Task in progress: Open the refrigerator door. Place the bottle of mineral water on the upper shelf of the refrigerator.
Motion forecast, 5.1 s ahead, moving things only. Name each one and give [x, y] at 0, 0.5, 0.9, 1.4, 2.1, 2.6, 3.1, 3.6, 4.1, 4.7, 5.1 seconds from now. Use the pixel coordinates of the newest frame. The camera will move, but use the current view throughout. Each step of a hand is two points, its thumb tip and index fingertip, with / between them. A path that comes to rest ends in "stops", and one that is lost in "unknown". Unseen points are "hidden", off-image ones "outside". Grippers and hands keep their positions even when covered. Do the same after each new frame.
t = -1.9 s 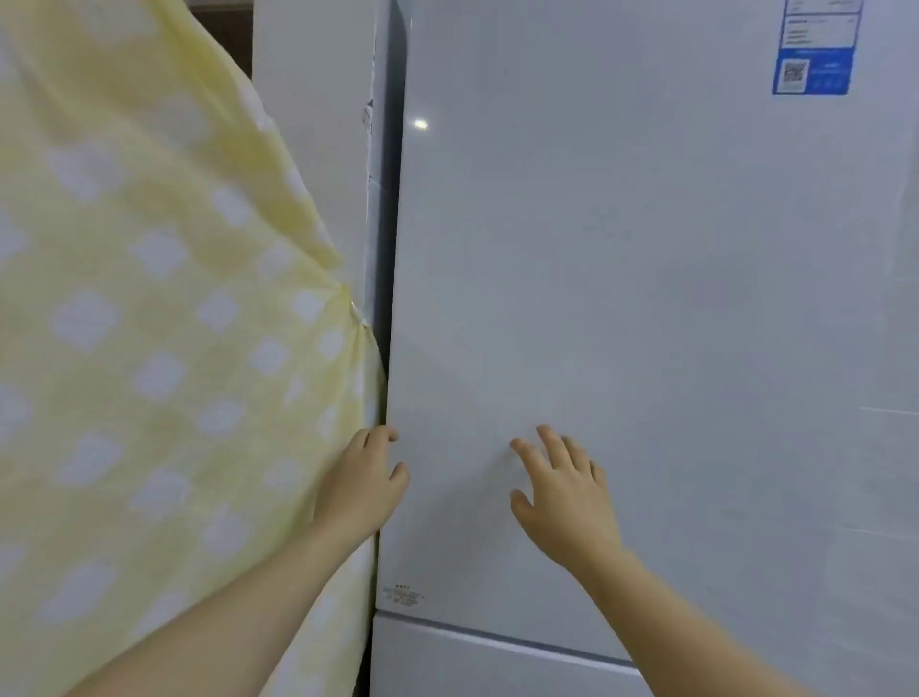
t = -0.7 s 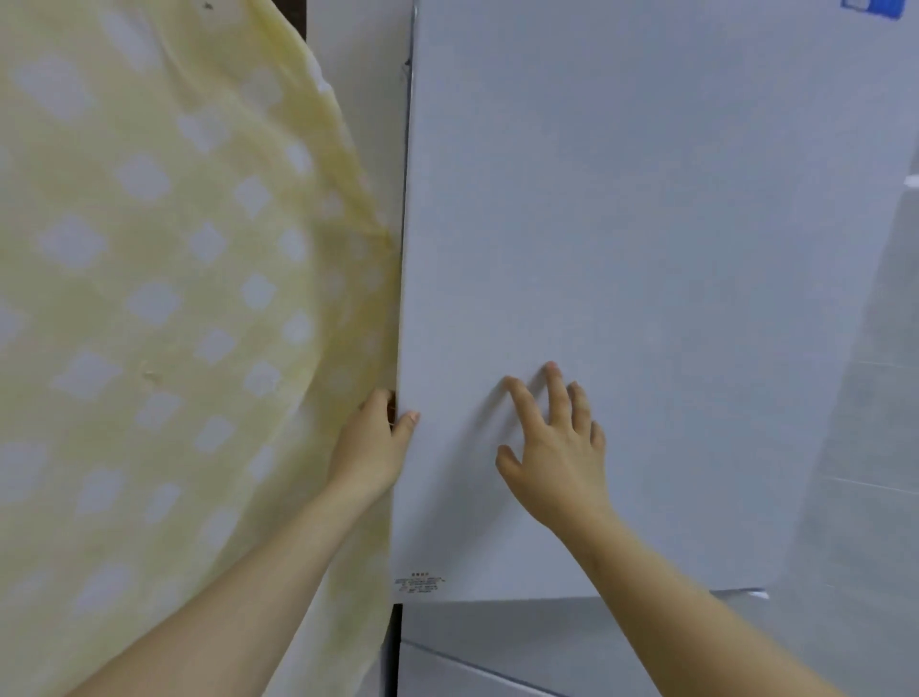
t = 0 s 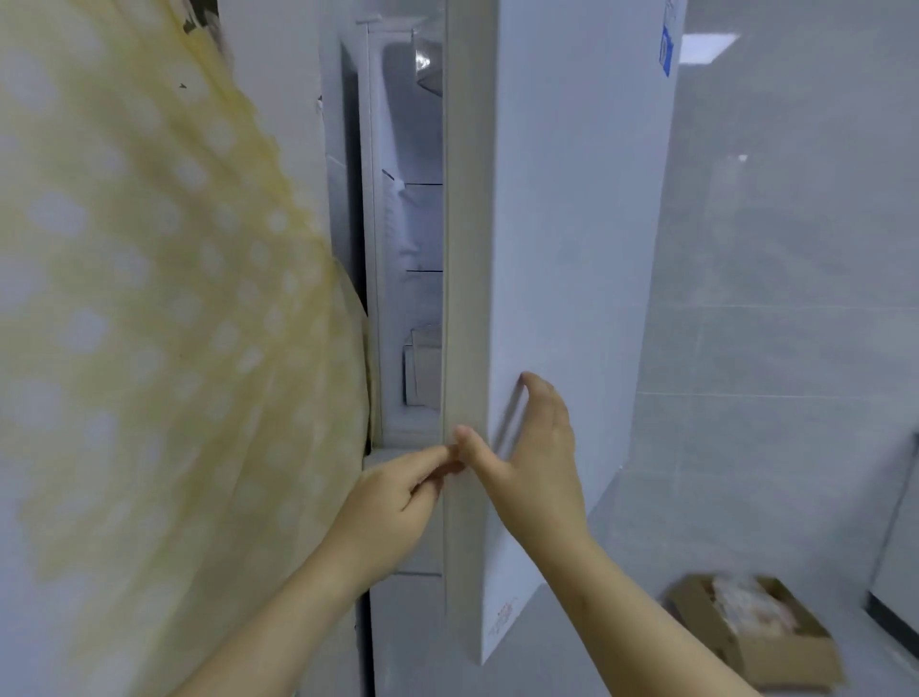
white upper refrigerator door: [553, 287] [682, 305] outside outside outside outside outside hidden hidden hidden hidden
left hand: [435, 465]/[474, 441] [567, 435]/[585, 391] [834, 471]/[821, 397] outside [839, 441]/[820, 380] [832, 366]/[827, 334] outside unknown
right hand: [456, 424]/[517, 361] [669, 472]/[691, 428] outside outside outside outside outside unknown

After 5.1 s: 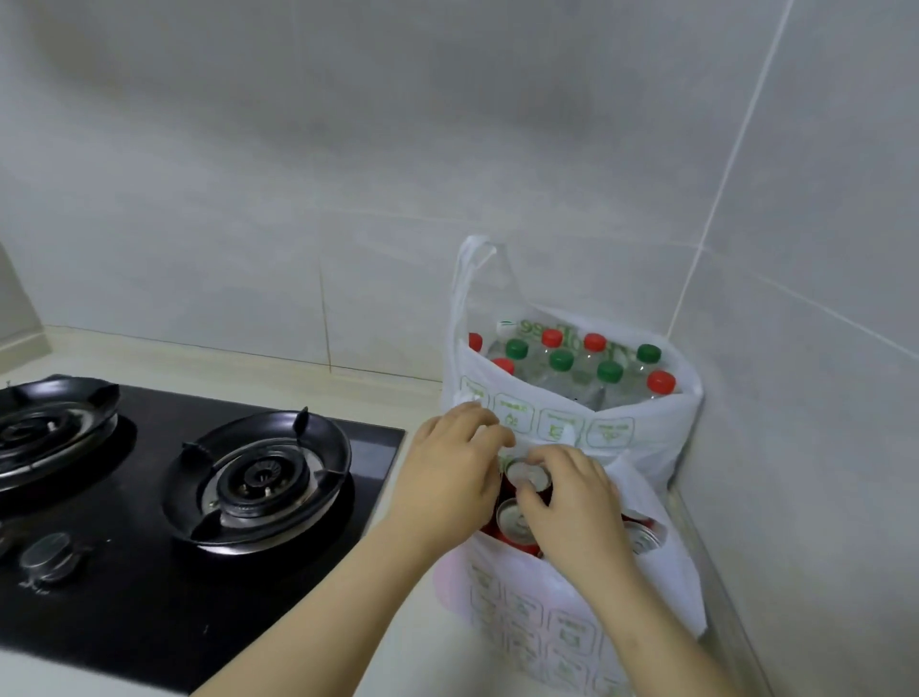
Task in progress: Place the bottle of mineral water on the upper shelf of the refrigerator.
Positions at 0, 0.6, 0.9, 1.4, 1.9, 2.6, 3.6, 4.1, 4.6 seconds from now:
white plastic bag of water bottles: [572, 410] [569, 405] [559, 420] [559, 418] [555, 419] [555, 419] [539, 411] [556, 418] [542, 451]
green-capped water bottle: [557, 384] [557, 384] [557, 384] [557, 384] [545, 402] [543, 420] [552, 410] stops
left hand: [483, 461]/[502, 458] [497, 352]/[515, 342] [507, 360]/[491, 336] [519, 377]/[505, 357] [511, 380]/[501, 367] [509, 367]/[500, 355] [453, 344]/[460, 332] [486, 328]/[495, 343] [467, 386]/[470, 393]
right hand: [518, 470]/[519, 451] [540, 379]/[526, 358] [530, 414]/[511, 414] [532, 391]/[524, 395] [549, 374]/[549, 342] [526, 385]/[539, 378] [589, 354]/[587, 343] [666, 339]/[642, 350] [644, 391]/[620, 406]

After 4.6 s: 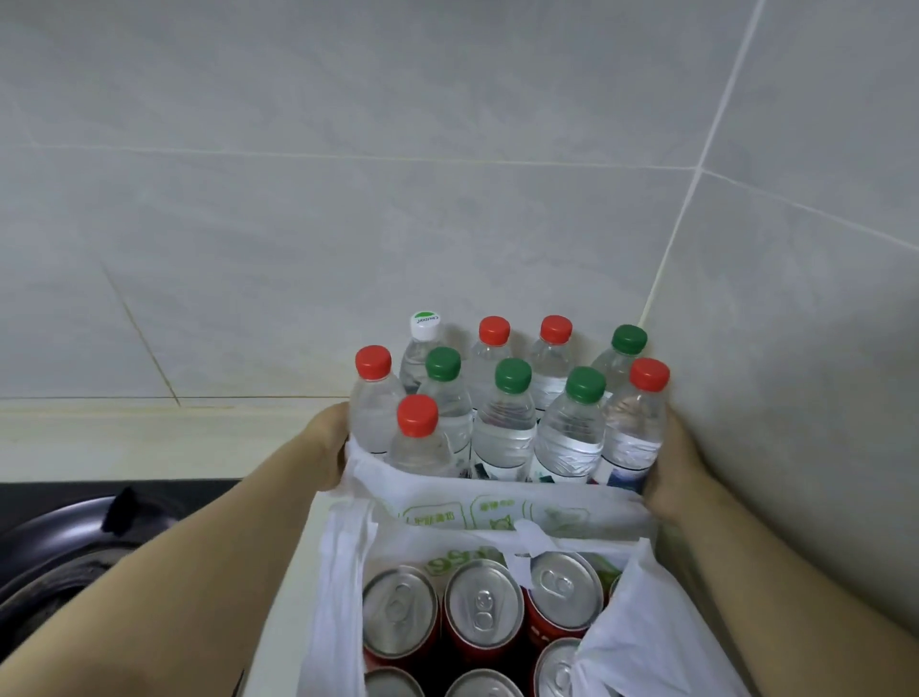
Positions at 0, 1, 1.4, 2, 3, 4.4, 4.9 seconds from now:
white plastic bag of water bottles: [500, 506] [473, 519] [459, 526] [460, 532] [460, 532] [460, 532] hidden
red-capped water bottle: [422, 457] [422, 457] [422, 457] [429, 483] [390, 512] hidden hidden
green-capped water bottle: [504, 431] [504, 431] [504, 431] [502, 444] [515, 472] hidden hidden

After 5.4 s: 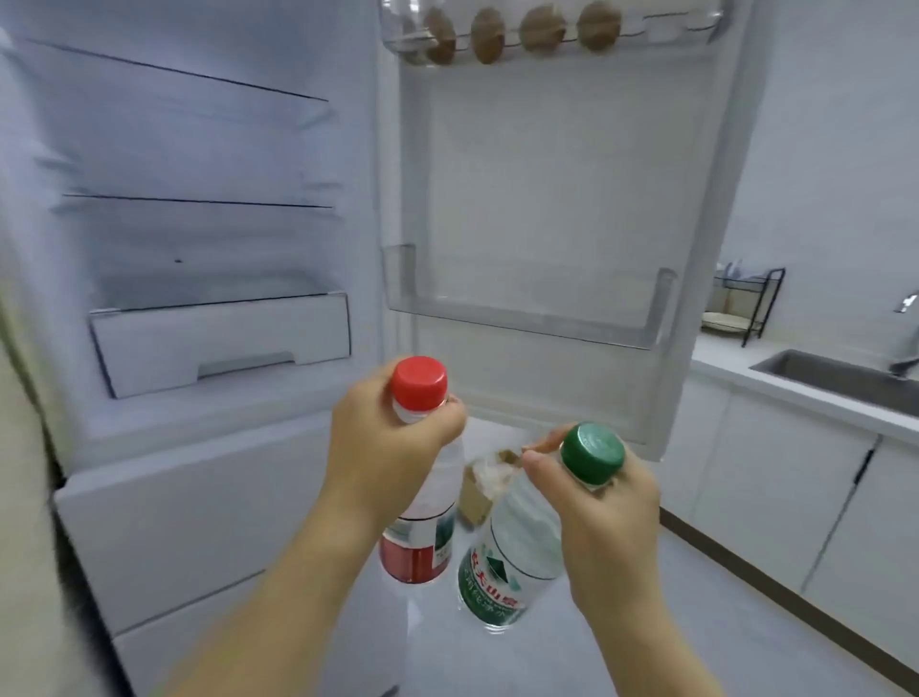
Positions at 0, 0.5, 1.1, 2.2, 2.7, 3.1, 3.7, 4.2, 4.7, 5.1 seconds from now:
red-capped water bottle: [421, 481] [249, 368] [78, 167] outside [58, 16] [56, 21] [55, 38] [70, 48] stops
green-capped water bottle: [528, 536] [343, 365] [207, 165] [151, 16] [135, 35] [131, 44] [125, 49] [132, 60] stops
left hand: [459, 404]/[443, 401] [266, 297]/[247, 302] [79, 97]/[70, 90] outside [85, 1]/outside [85, 4]/outside [70, 30]/[73, 17] [67, 29]/[76, 31] [78, 27]/[68, 26] [140, 124]/[135, 115]
right hand: [519, 461]/[525, 449] [329, 309]/[336, 310] [197, 105]/[203, 106] outside [106, 9]/outside [110, 5]/[114, 7] [115, 21]/[112, 29] [126, 47]/[118, 39] [123, 36]/[122, 23] [189, 145]/[188, 122]

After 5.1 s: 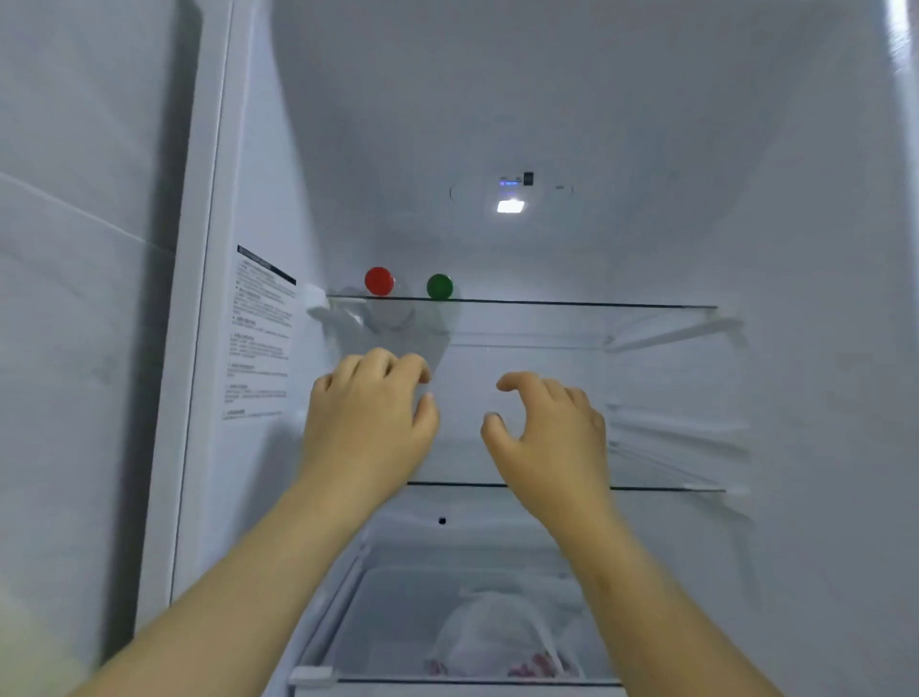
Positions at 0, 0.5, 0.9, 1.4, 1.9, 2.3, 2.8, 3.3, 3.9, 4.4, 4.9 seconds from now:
left hand: [428, 382]/[426, 367] outside unknown
right hand: [492, 406]/[496, 368] outside unknown

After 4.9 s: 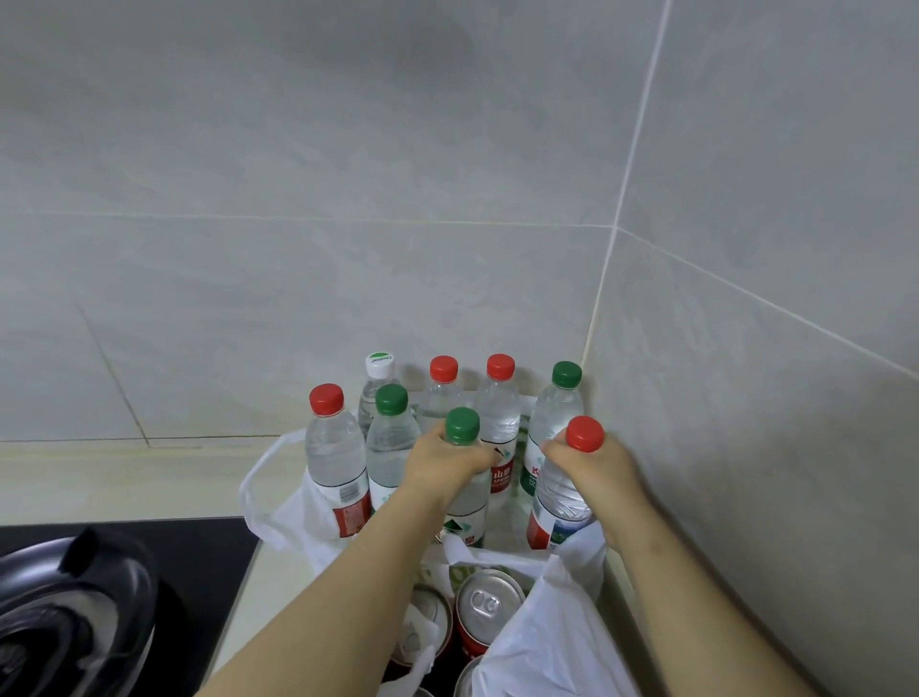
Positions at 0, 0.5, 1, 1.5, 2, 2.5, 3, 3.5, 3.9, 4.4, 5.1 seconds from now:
green-capped water bottle: [462, 492] [452, 506] [449, 472] [78, 615] hidden hidden hidden hidden hidden hidden hidden
red-capped water bottle: [564, 492] [563, 505] [575, 464] [458, 545] hidden hidden hidden hidden hidden hidden hidden
left hand: [501, 452]/[486, 439] [487, 470]/[473, 451] [476, 424]/[455, 409] [218, 367]/[164, 392] unknown
right hand: [543, 443]/[554, 454] [536, 466]/[546, 467] [571, 408]/[581, 408] [434, 428]/[441, 452] unknown

